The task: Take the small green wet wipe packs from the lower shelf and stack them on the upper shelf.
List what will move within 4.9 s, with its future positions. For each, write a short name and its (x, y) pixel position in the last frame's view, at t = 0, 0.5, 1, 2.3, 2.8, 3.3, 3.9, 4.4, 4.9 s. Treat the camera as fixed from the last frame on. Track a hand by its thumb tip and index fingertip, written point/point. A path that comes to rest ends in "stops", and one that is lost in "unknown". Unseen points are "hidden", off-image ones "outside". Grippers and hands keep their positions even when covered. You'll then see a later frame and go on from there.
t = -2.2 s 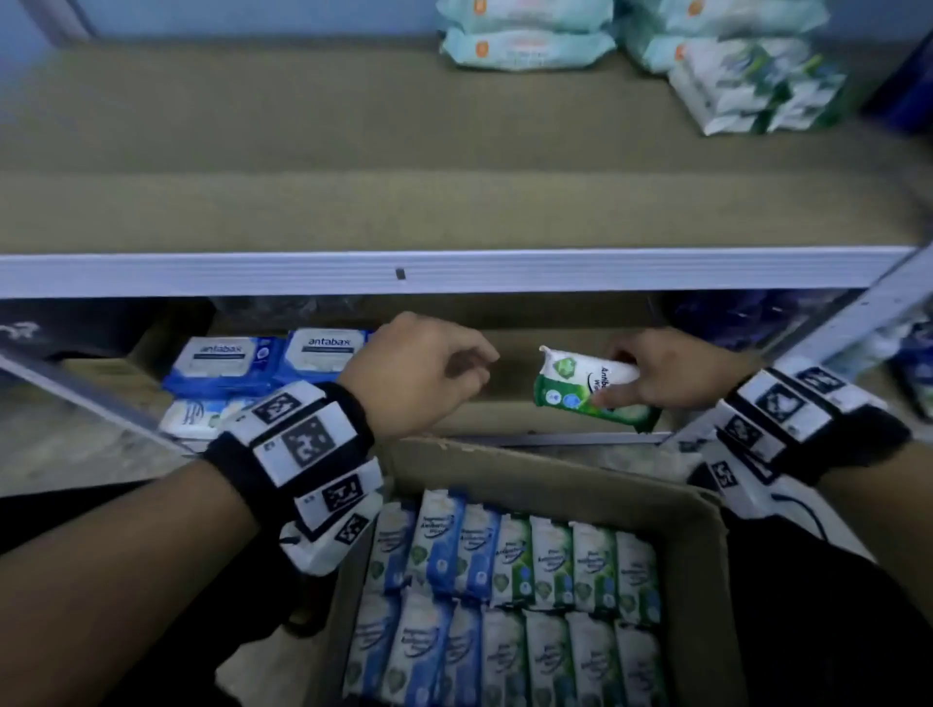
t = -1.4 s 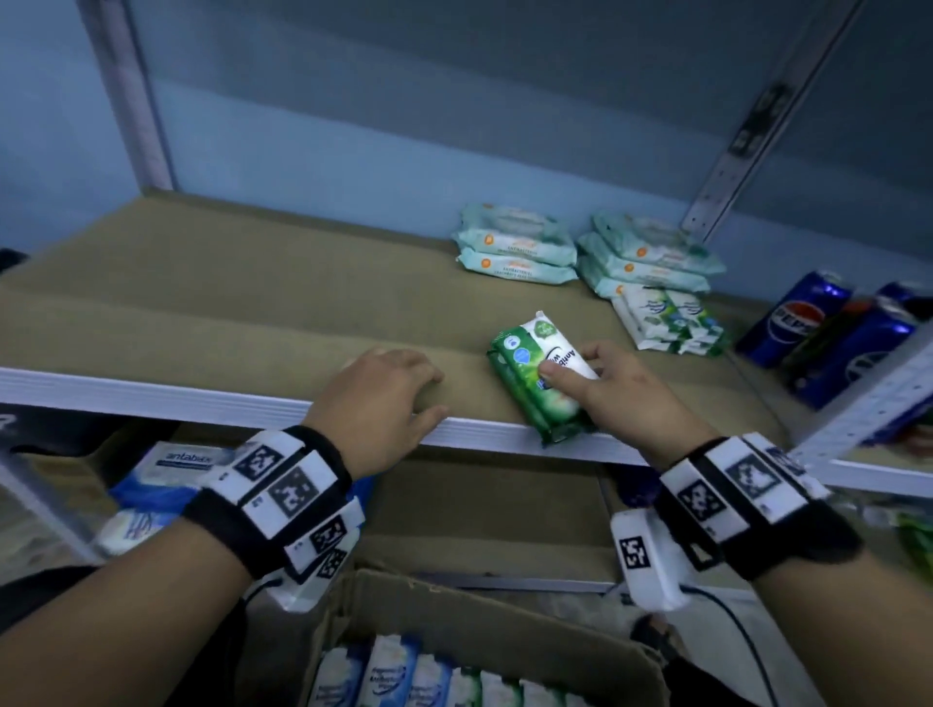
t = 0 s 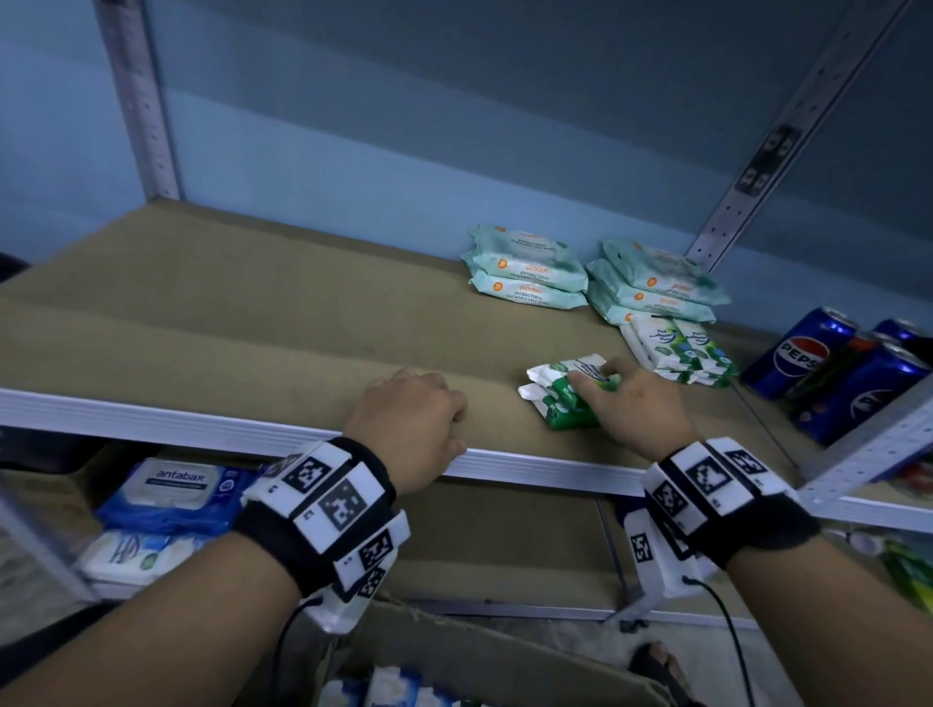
small green wet wipe packs: (569, 392) (560, 386) (560, 385) (609, 342) (609, 336) (620, 339) stops
open cardboard box: (488, 665) (488, 665) (488, 665) (488, 665) (488, 665) (488, 665) (488, 665) outside outside
left hand: (472, 436)/(463, 410) (471, 435)/(465, 411) (470, 434)/(464, 410) (534, 448)/(513, 408) (537, 450)/(515, 408) (529, 452)/(512, 412) (496, 558)/(514, 488) outside/(343, 637) outside
right hand: (573, 371)/(600, 374) (557, 384)/(569, 368) (528, 392)/(562, 375) (612, 358)/(621, 342) (610, 354)/(621, 340) (653, 423)/(646, 386) (668, 632)/(666, 575) outside outside

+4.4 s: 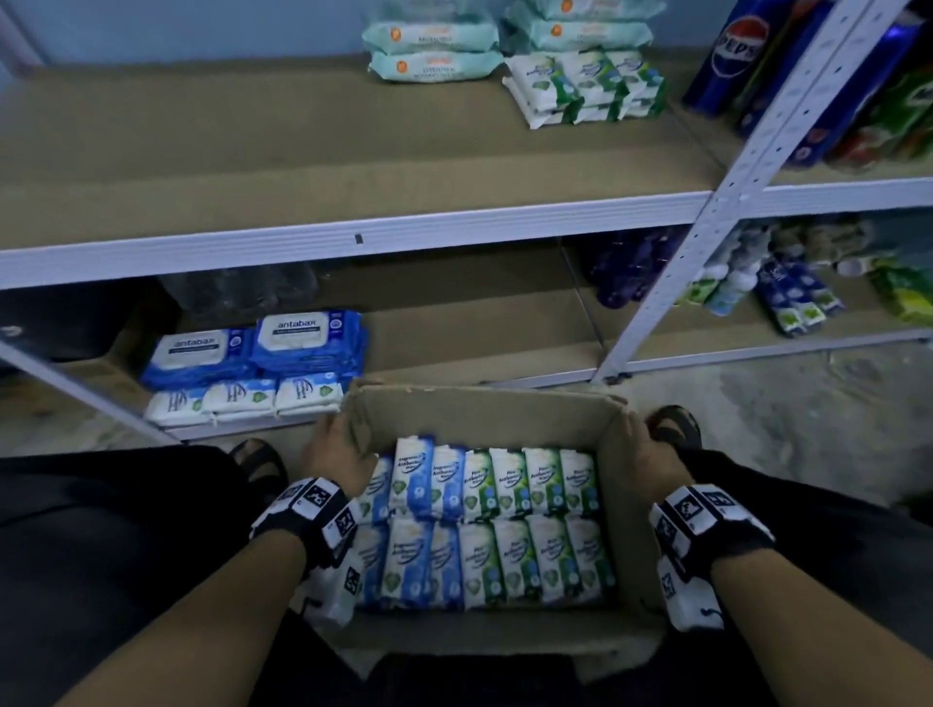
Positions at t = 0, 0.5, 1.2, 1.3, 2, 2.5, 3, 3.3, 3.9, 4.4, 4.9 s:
open cardboard box: (488, 513) (487, 515) (441, 525) (431, 527) (428, 526) stops
small green wet wipe packs: (544, 481) (544, 481) (544, 481) (544, 481) (544, 481) (544, 481) (486, 443) (489, 448) (490, 455) (485, 457) (421, 312)
small green wet wipe packs: (579, 483) (579, 483) (579, 483) (579, 483) (579, 483) (579, 483) (508, 433) (509, 435) (512, 444) (511, 445) (484, 295)
left hand: (369, 448)/(349, 408) (346, 473)/(338, 462) (291, 507)/(277, 492) (281, 506)/(270, 477) (296, 461)/(260, 418) (469, 486)/(466, 463) (496, 475)/(491, 437) (494, 484)/(491, 453) (501, 481)/(491, 451) (492, 481)/(488, 458) (443, 331)/(425, 291)
right hand: (607, 450)/(626, 431) (632, 493)/(636, 494) (575, 471)/(570, 470) (568, 471)/(559, 461) (564, 442)/(564, 438) (509, 482)/(510, 454) (518, 462)/(519, 441) (523, 475)/(517, 446) (526, 473)/(522, 443) (527, 453)/(532, 438) (498, 327)/(512, 300)

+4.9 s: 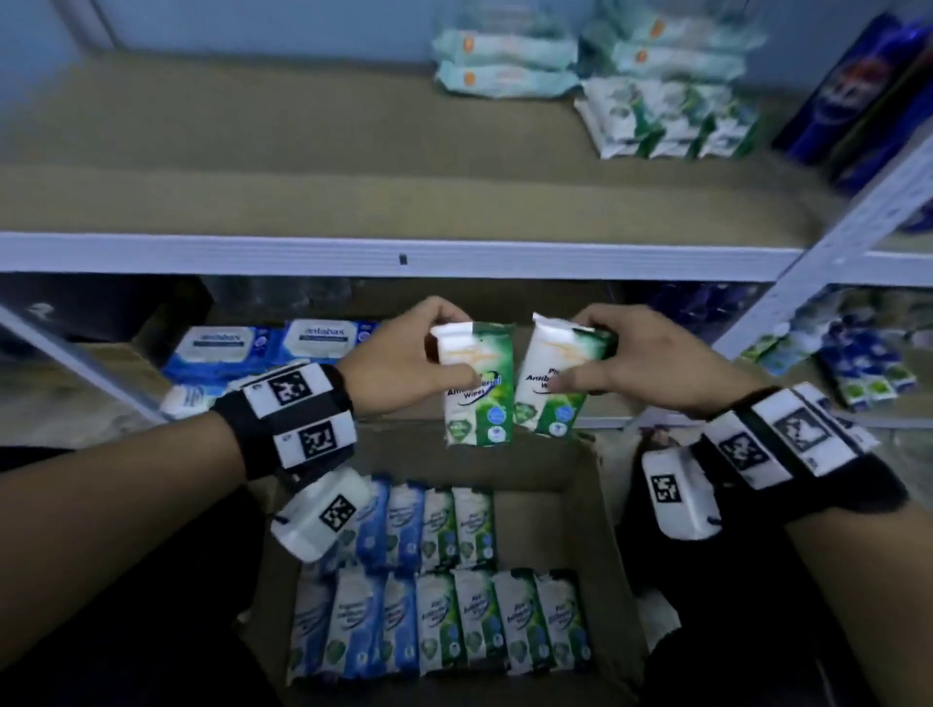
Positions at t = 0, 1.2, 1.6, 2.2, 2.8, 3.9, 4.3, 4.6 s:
small green wet wipe packs: (475, 382) (422, 184) (425, 177) (433, 170) (457, 164) (530, 120) (535, 111) (535, 103)
small green wet wipe packs: (558, 376) (540, 204) (520, 192) (494, 188) (516, 181) (562, 123) (564, 110) (568, 105)
left hand: (484, 379)/(469, 330) (433, 110)/(380, 121) (431, 164)/(411, 159) (440, 157)/(403, 142) (469, 228)/(457, 182) (522, 148)/(519, 121) (521, 108)/(519, 108) (530, 138)/(523, 103)
right hand: (546, 382)/(565, 352) (563, 155)/(604, 140) (535, 167)/(549, 152) (522, 163)/(510, 158) (503, 226)/(509, 186) (579, 151)/(571, 125) (582, 134)/(575, 115) (574, 145)/(574, 111)

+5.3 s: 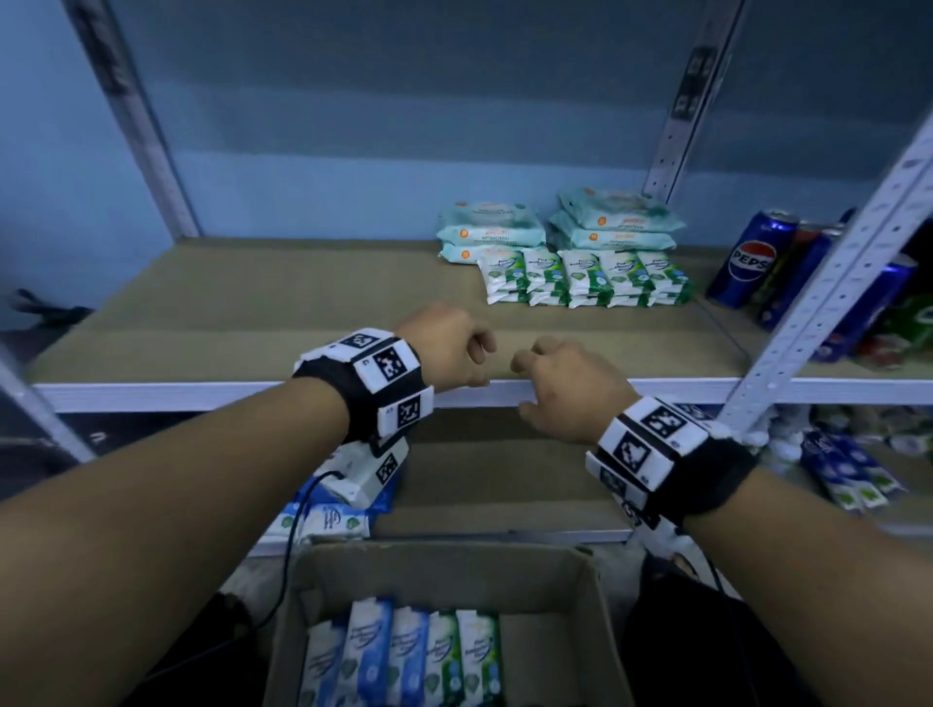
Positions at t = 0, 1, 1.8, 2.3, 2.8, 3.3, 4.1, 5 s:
small green wet wipe packs: (442, 657) (442, 657) (450, 664) (454, 667) (451, 674) (453, 598) (485, 331) (479, 333)
small green wet wipe packs: (480, 656) (480, 656) (491, 653) (494, 655) (486, 643) (492, 571) (558, 333) (565, 336)
left hand: (484, 372)/(489, 347) (449, 662)/(445, 629) (459, 680)/(449, 623) (452, 663)/(455, 619) (455, 662)/(455, 627) (462, 589)/(456, 555) (485, 301)/(471, 314) (489, 354)/(488, 312)
right hand: (521, 397)/(519, 363) (497, 675)/(512, 676) (473, 667)/(493, 671) (488, 669)/(506, 662) (480, 662)/(494, 646) (487, 596)/(495, 572) (560, 326)/(584, 322) (559, 344)/(572, 327)

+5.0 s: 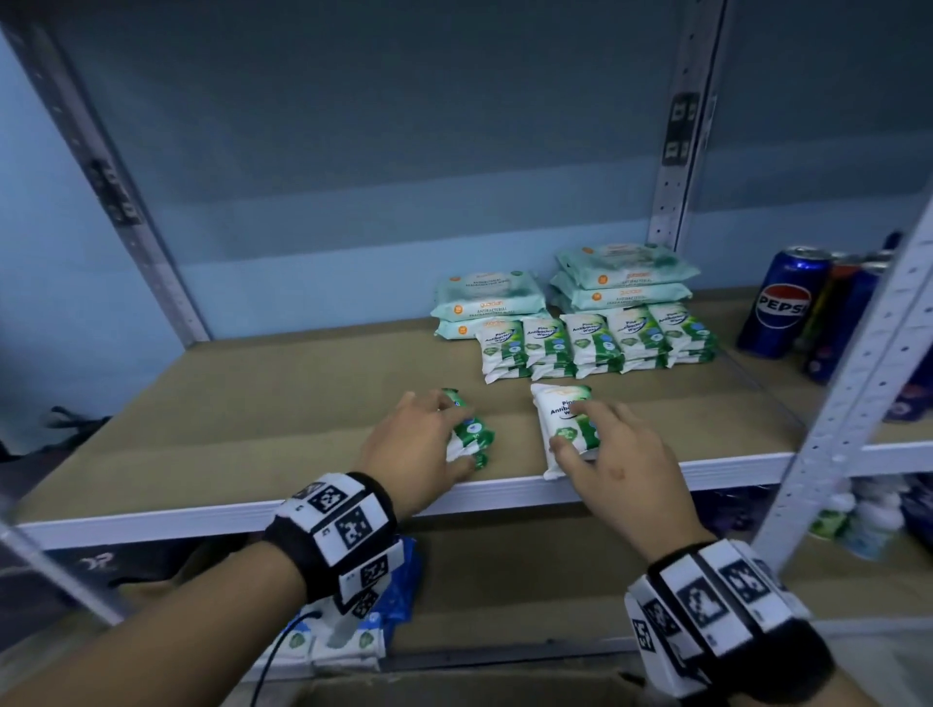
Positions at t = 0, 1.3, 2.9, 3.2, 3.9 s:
small green wet wipe packs: (464, 431) (467, 358) hidden hidden hidden
small green wet wipe packs: (564, 426) (709, 382) (721, 382) stops
left hand: (479, 455)/(476, 403) (463, 387)/(469, 361) outside outside outside
right hand: (556, 438)/(572, 414) (722, 421)/(731, 401) outside outside outside

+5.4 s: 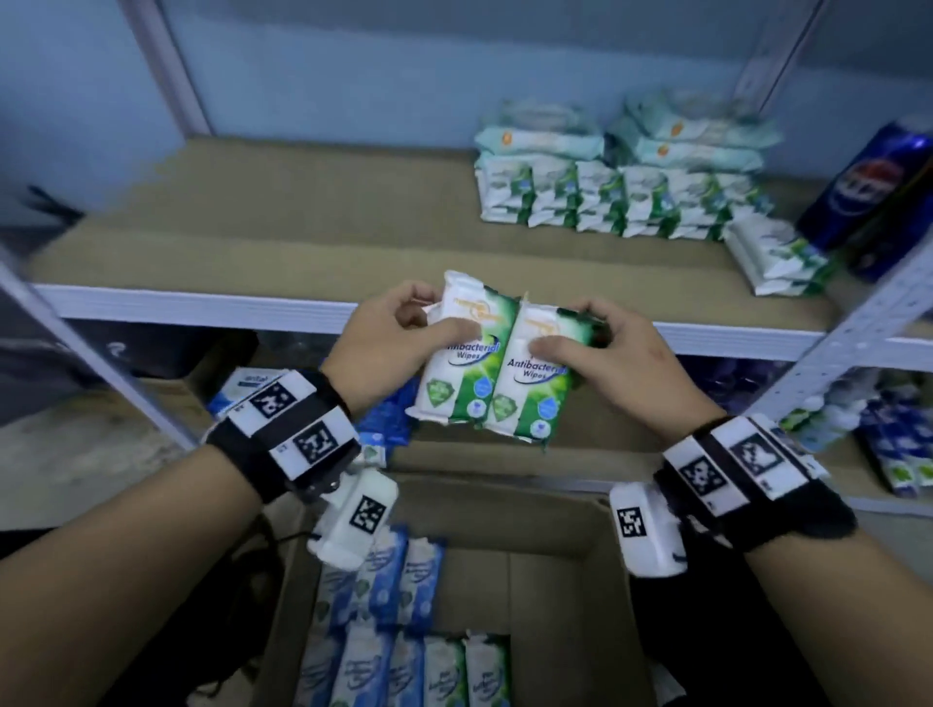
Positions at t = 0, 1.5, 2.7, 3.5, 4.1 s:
small green wet wipe packs: (466, 351) (469, 251) (670, 254) (665, 247) (665, 247)
small green wet wipe packs: (535, 370) (525, 256) (720, 257) (727, 251) (727, 251)
left hand: (478, 331)/(455, 310) (474, 253)/(450, 228) (682, 297)/(653, 239) (655, 308)/(639, 267) (468, 557)/(458, 537)
right hand: (530, 340)/(547, 325) (531, 231)/(545, 227) (738, 284)/(733, 262) (689, 356)/(682, 324) (509, 581)/(500, 565)

